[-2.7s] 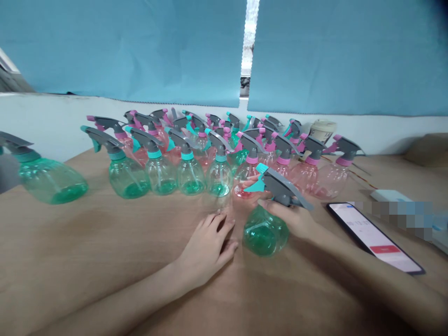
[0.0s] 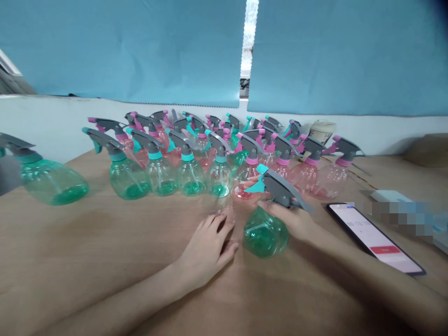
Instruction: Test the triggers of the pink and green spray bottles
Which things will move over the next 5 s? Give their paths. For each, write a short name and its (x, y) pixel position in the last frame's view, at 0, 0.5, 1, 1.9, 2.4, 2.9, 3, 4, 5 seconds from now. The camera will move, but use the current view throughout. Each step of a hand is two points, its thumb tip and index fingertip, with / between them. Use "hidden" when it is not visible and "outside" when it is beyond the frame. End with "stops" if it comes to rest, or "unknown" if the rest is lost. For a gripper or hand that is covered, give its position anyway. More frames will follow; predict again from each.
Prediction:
green spray bottle with teal trigger: (269, 222) (269, 222) (269, 222) (270, 223) (269, 223) (267, 223) (262, 224) (62, 233) (91, 183)
green spray bottle with teal trigger: (127, 175) (127, 175) (127, 175) (127, 175) (127, 175) (127, 175) (127, 175) (127, 175) (117, 185)
left hand: (236, 244)/(237, 224) (237, 243)/(238, 225) (237, 243)/(238, 224) (235, 244)/(237, 224) (236, 243)/(237, 223) (235, 243)/(237, 222) (240, 247)/(241, 224) (71, 243)/(55, 219) (91, 183)/(72, 174)
right hand: (259, 202)/(259, 203) (259, 202)/(260, 205) (259, 203)/(262, 208) (265, 205)/(278, 216) (260, 202)/(254, 201) (259, 201)/(252, 196) (252, 204)/(244, 198) outside/(34, 217) (90, 158)/(107, 160)

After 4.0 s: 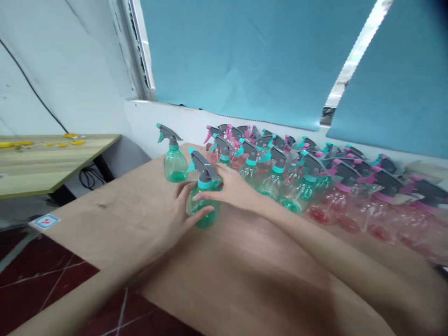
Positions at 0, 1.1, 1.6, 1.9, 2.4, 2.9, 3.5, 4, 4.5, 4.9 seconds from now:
green spray bottle with teal trigger: (204, 196) (199, 166) (199, 160) stops
green spray bottle with teal trigger: (223, 159) (219, 172) (233, 193) (271, 219) (353, 253) (371, 256) (374, 247) (378, 250) (378, 250) (374, 250)
left hand: (210, 205)/(202, 185) (204, 166)/(192, 157) (221, 208)/(214, 182) unknown
right hand: (197, 197)/(202, 180) (219, 148)/(223, 152) (235, 167)/(243, 177) (282, 192)/(289, 198) (368, 232)/(369, 210) (396, 235)/(390, 210) (381, 227)/(378, 208) (388, 227)/(387, 216) (390, 228)/(381, 218) (381, 226)/(374, 210)

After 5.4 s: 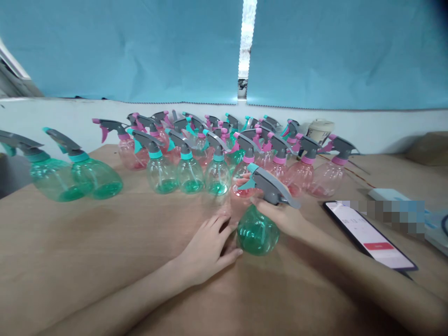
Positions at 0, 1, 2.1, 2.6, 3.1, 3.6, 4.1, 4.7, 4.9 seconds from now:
left hand: (242, 254)/(243, 228) (241, 254)/(241, 227) (241, 254)/(241, 226) (241, 253)/(240, 226) (241, 253)/(242, 226) (240, 249)/(241, 225) (229, 232)/(230, 214) stops
right hand: (254, 202)/(244, 184) (257, 204)/(249, 193) unknown

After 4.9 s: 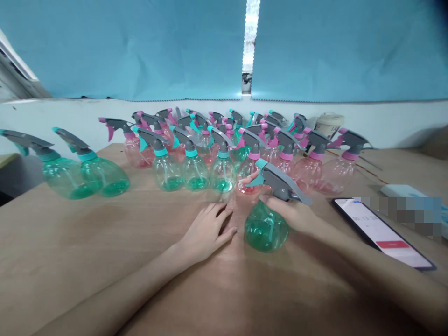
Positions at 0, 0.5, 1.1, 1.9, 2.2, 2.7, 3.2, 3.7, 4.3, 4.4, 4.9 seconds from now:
right hand: (264, 199)/(248, 180) (267, 198)/(258, 191) (264, 196)/(251, 182) (259, 202)/(256, 200) (260, 203)/(253, 202) (263, 205)/(252, 198) (266, 203)/(250, 187) (267, 200)/(266, 196) unknown

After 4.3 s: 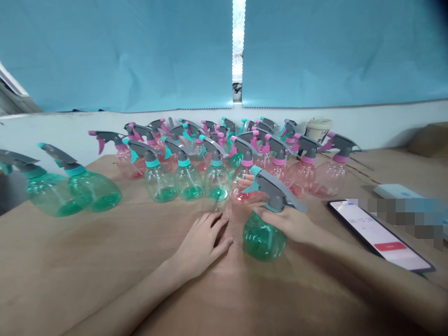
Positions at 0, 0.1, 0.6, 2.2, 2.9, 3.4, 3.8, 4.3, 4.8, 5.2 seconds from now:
green spray bottle with teal trigger: (266, 226) (265, 226) (266, 226) (266, 226) (246, 229) (232, 232) (127, 260) (115, 206) (127, 191) (127, 184)
green spray bottle with teal trigger: (160, 178) (160, 178) (160, 178) (160, 178) (160, 178) (160, 178) (160, 178) (160, 178) (160, 184) (152, 188)

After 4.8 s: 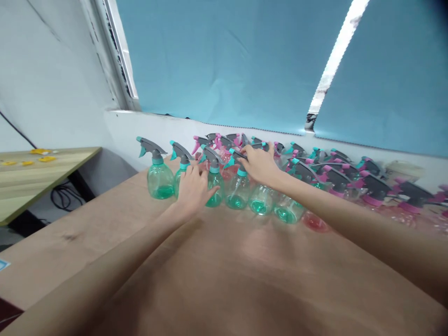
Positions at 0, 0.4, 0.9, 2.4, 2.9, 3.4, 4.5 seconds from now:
green spray bottle with teal trigger: (239, 186) (238, 189) (277, 242) (369, 260) stops
left hand: (217, 187)/(209, 172) (219, 196)/(211, 178) (296, 283)/(280, 228) (334, 277)/(331, 251) (335, 276)/(329, 254) stops
right hand: (241, 158)/(242, 154) (239, 162)/(240, 158) (292, 213)/(289, 200) (390, 238)/(398, 235) (385, 237)/(380, 230) (383, 236)/(371, 227) (383, 236)/(370, 226)

